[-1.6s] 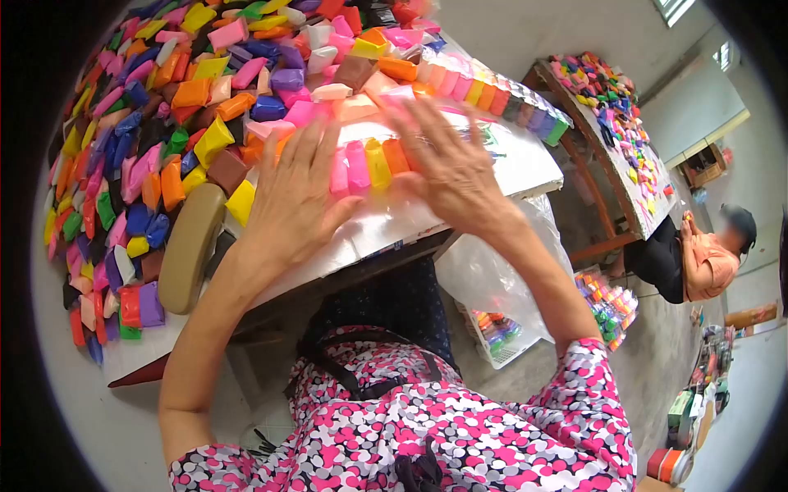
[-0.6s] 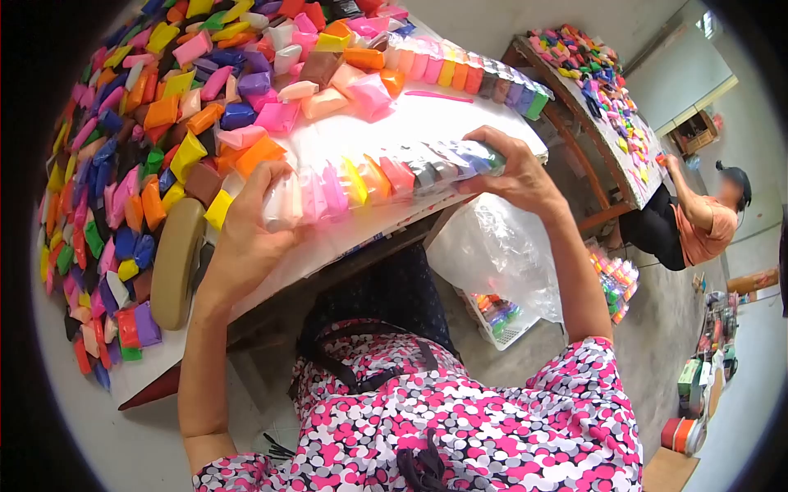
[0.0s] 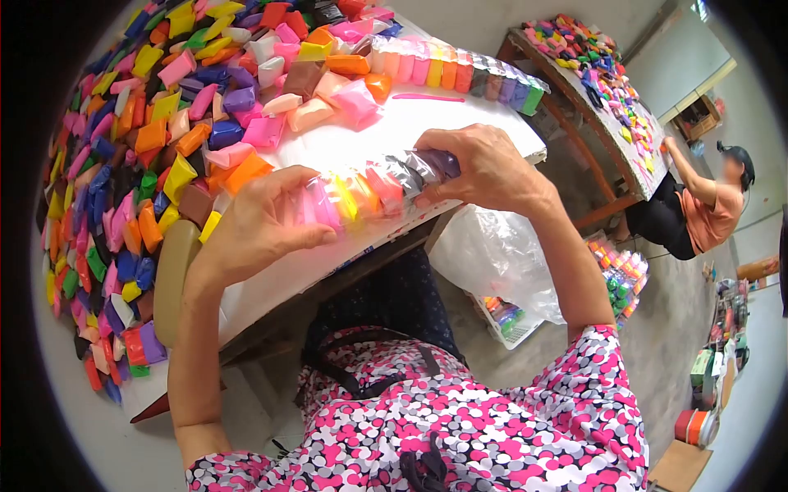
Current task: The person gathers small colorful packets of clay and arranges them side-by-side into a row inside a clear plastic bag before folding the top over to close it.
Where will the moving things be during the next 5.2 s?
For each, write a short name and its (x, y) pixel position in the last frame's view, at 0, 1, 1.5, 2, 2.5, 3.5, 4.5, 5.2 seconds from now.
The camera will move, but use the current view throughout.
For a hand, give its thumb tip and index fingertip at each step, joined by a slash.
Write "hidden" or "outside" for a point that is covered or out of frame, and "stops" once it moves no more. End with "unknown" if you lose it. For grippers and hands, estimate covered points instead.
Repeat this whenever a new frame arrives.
clear plastic bag of colorful clay packets: (373, 192) (385, 198) (389, 201) (389, 192) (374, 169) (373, 176) (361, 181) (373, 229)
left hand: (331, 236)/(313, 171) (292, 258)/(275, 193) (285, 255)/(272, 210) (295, 253)/(285, 193) (303, 239)/(297, 176) (315, 227)/(292, 171) (262, 247)/(255, 191) (264, 242)/(266, 191)
right hand: (423, 204)/(423, 153) (471, 228)/(468, 125) (486, 199)/(476, 139) (466, 217)/(488, 162) (450, 181)/(444, 124) (432, 199)/(421, 150) (455, 179)/(452, 134) (450, 268)/(450, 194)

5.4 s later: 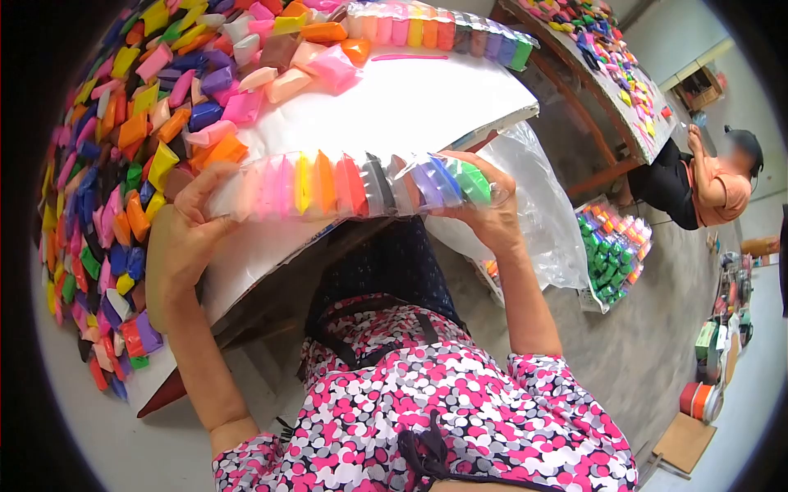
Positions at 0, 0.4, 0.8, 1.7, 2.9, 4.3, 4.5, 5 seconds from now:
clear plastic bag of colorful clay packets: (352, 186) (365, 175) (369, 203) (373, 218) (425, 216) (503, 233) (525, 233) (367, 157)
left hand: (237, 216)/(238, 171) (286, 264)/(297, 265) (330, 219)/(356, 194) (315, 210)/(365, 194) (343, 185)/(408, 172) (464, 162)/(514, 177) (475, 165)/(518, 161) (229, 200)/(215, 160)
right hand: (424, 214)/(432, 159) (426, 228)/(446, 194) (406, 300)/(430, 231) (423, 342)/(447, 248) (443, 343)/(492, 241) (501, 296)/(550, 229) (488, 337)/(571, 273) (485, 144)/(484, 69)

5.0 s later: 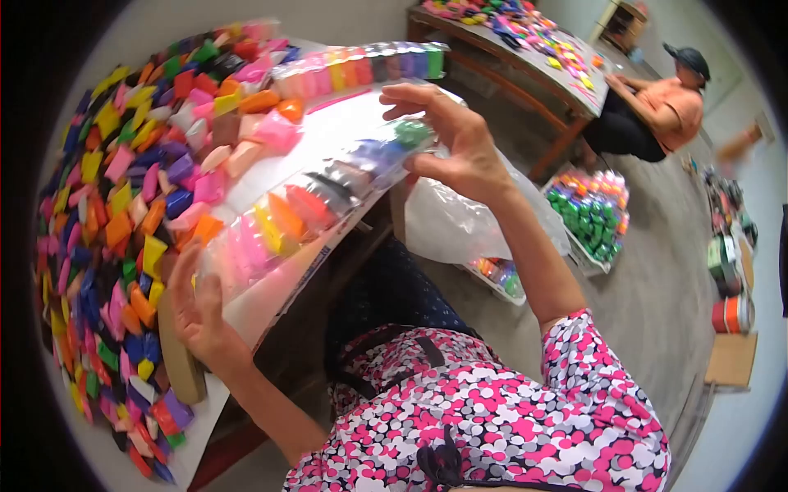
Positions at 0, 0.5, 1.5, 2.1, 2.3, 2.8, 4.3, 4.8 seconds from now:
clear plastic bag of colorful clay packets: (313, 207) (294, 214) (286, 220) (311, 204) (296, 199) (307, 201) (331, 160) (325, 153)
orange clay packet: (207, 229) (207, 229) (207, 229) (207, 229) (207, 229) (207, 229) (207, 229) (217, 210)
left hand: (210, 275)/(190, 244) (257, 299)/(214, 267) (228, 288)/(199, 262) (232, 244)/(201, 215) (221, 258)/(169, 223) (252, 297)/(218, 254) (213, 294)/(181, 258) (212, 231)/(199, 207)
right hand: (413, 160)/(389, 92) (379, 155)/(377, 114) (383, 131)/(382, 112) (385, 141)/(396, 113) (385, 158)/(374, 106) (394, 146)/(380, 93) (400, 134)/(401, 99) (399, 137)/(402, 100)

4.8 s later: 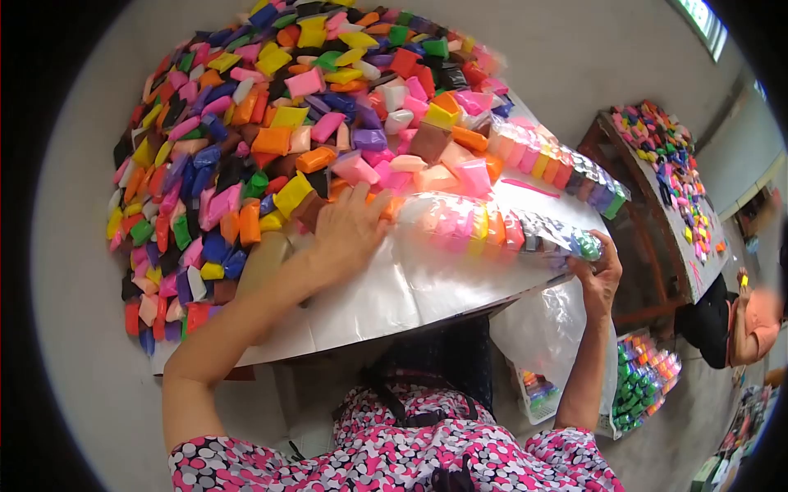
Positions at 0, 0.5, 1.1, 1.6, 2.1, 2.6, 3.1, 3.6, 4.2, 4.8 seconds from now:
clear plastic bag of colorful clay packets: (505, 229) (506, 234) (623, 297) (633, 335) (639, 345) (581, 316) (469, 257) stops
orange clay packet: (389, 205) (357, 86) (365, 118) stops
left hand: (380, 223)/(379, 194) (397, 126)/(386, 79) (586, 317)/(604, 282) (610, 347)/(622, 333) (612, 353)/(618, 343) (550, 316)/(548, 284) (393, 197)/(372, 168) (470, 292)/(488, 268) (490, 319)/(510, 300) (489, 320)/(513, 301)
right hand: (565, 259)/(583, 230) (564, 266)/(582, 231) (658, 291)/(649, 272) (655, 323)/(641, 313) (636, 348)/(634, 333) (652, 330)/(643, 306) (550, 285)/(563, 254) (547, 292)/(546, 282) (546, 286)/(552, 279) (560, 234)/(555, 239)

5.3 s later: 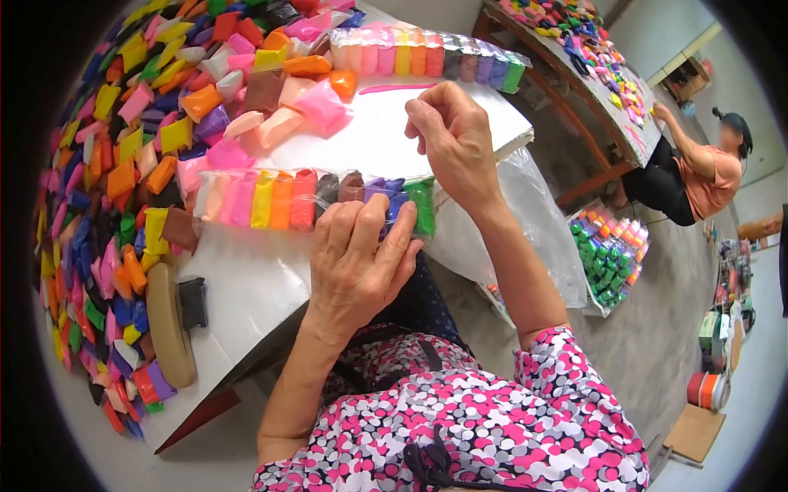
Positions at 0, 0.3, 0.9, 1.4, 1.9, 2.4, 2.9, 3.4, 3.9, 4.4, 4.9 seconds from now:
clear plastic bag of colorful clay packets: (311, 202) (310, 201) (308, 198) (307, 194) (309, 192) (309, 191) (306, 187) stops
left hand: (410, 242)/(406, 207) (403, 240)/(402, 201) (363, 236)/(344, 226) (373, 237)/(351, 208) (373, 235)/(350, 207) (384, 235)/(349, 206) (385, 229)/(347, 204) (381, 224)/(341, 204) stops
right hand: (411, 101)/(414, 115) (416, 106)/(416, 110) (433, 164)/(413, 158) (416, 161)/(391, 159) (427, 177)/(408, 171) (417, 159)/(407, 164) (412, 169)/(415, 167) (397, 174)/(375, 161) (395, 169)/(390, 161) (386, 154)/(374, 156) (385, 173)/(363, 166)

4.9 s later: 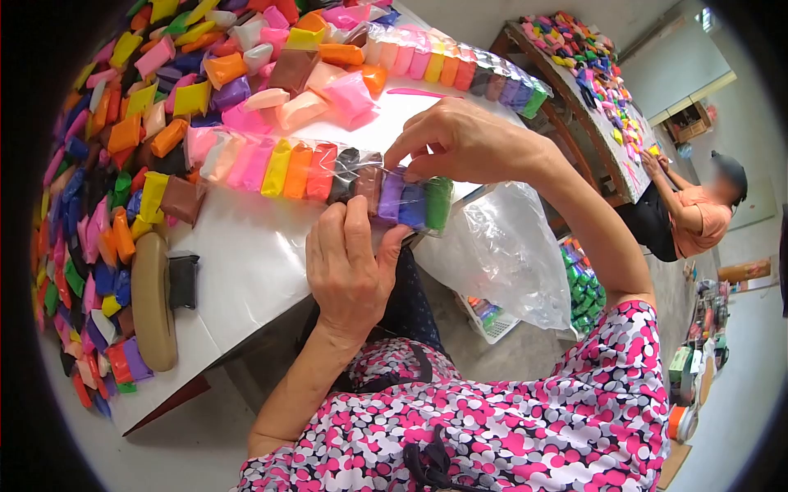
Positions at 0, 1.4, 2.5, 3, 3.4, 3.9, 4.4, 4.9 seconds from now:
left hand: (401, 225)/(361, 197) (346, 218)/(328, 168) (353, 210)/(319, 122) (367, 223)/(297, 122) (366, 220)/(290, 124) (364, 220)/(282, 124) (364, 220)/(274, 125) (361, 216)/(266, 127)
right hand: (412, 175)/(389, 164) (400, 162)/(385, 149) (388, 156)/(358, 143) (375, 160)/(367, 154) (374, 162)/(373, 160) (372, 154)/(341, 142) (354, 165)/(343, 161) (346, 146)/(336, 136)

